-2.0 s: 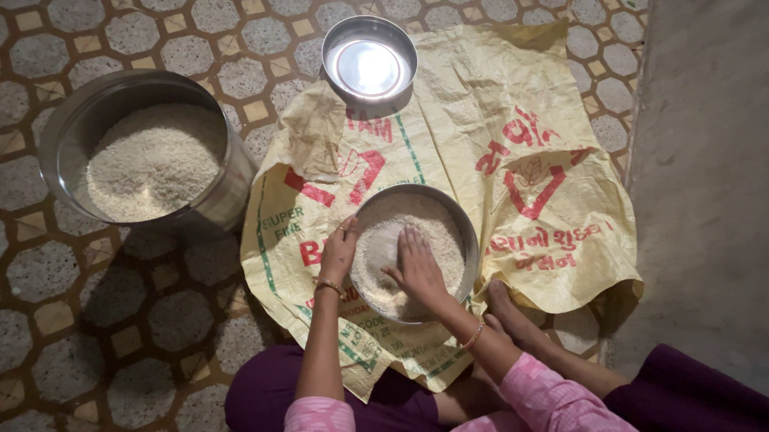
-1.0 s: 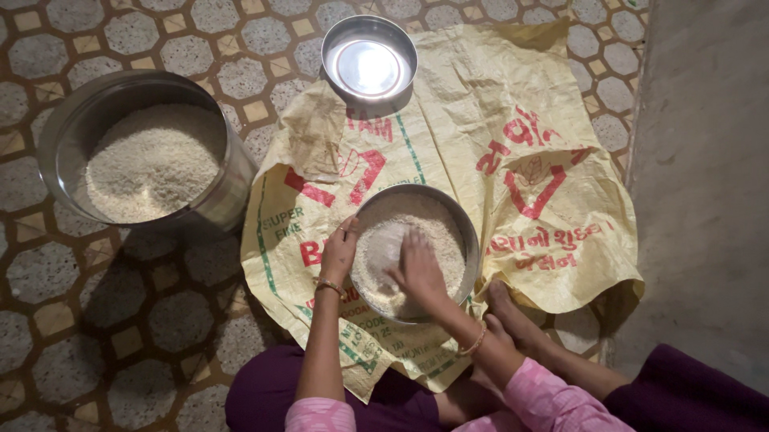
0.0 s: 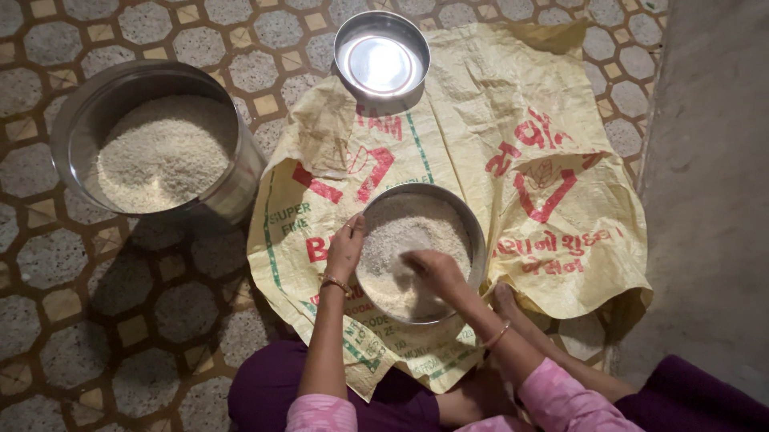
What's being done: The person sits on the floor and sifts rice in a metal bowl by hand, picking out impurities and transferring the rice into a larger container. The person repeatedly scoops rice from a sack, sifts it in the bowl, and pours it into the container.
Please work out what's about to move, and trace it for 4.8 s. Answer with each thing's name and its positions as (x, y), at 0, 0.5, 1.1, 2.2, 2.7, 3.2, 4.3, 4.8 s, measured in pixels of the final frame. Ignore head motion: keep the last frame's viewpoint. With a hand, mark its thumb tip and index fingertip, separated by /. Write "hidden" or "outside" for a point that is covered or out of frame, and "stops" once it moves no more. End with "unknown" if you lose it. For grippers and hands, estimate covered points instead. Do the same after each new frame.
round metal sieve with rice: (419, 254) (419, 253) (421, 252) (420, 252) (420, 251) (416, 254) (427, 243) (427, 241)
left hand: (361, 217)/(360, 215) (362, 216)/(360, 215) (363, 215)/(360, 214) (363, 214)/(360, 214) (363, 216)/(361, 213) (361, 224)/(359, 215) (365, 247)/(364, 233) (362, 239)/(358, 227)
right hand: (404, 263)/(399, 258) (399, 241)/(399, 236) (399, 235)/(401, 232) (394, 249)/(395, 247) (384, 244)/(388, 241) (498, 212)/(502, 214) (491, 224)/(476, 221) (500, 224)/(467, 234)

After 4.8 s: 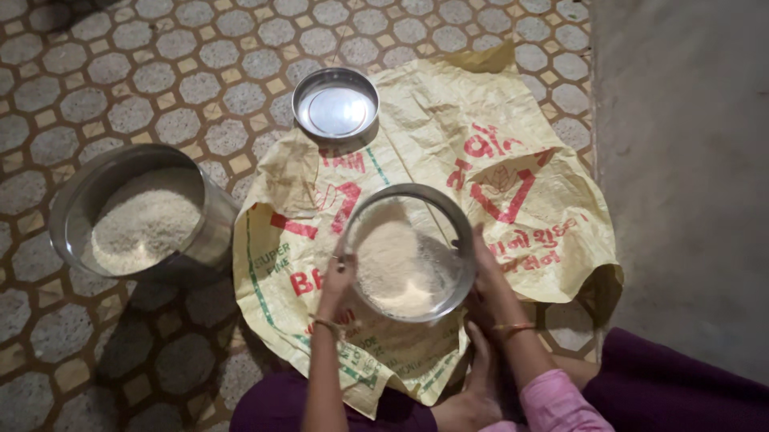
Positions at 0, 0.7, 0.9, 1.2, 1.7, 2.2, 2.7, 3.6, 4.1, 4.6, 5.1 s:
round metal sieve with rice: (407, 252) (408, 287) (407, 291) (408, 293) (405, 295) (405, 295) (406, 294) (407, 276) stops
left hand: (345, 259)/(341, 249) (350, 254)/(356, 244) (352, 256)/(358, 248) (353, 256)/(360, 250) (350, 257)/(358, 251) stops
right hand: (473, 226)/(447, 241) (453, 233)/(443, 243) (449, 238)/(442, 245) (441, 234)/(439, 235) (404, 283)/(401, 279) (399, 285)/(399, 284) (359, 327)/(355, 324) (424, 247)/(431, 234) (379, 300)/(371, 297) (399, 286)/(396, 286) (377, 293)/(380, 289)

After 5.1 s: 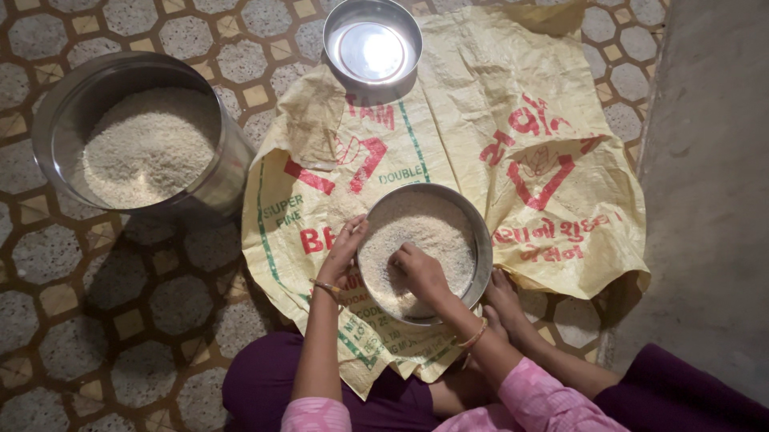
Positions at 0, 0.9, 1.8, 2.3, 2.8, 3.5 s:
right hand: (391, 268)/(394, 264) (521, 196)/(525, 192) (431, 286)/(423, 286) (429, 253)/(424, 248) (399, 283)/(400, 278) (400, 274)/(403, 274)

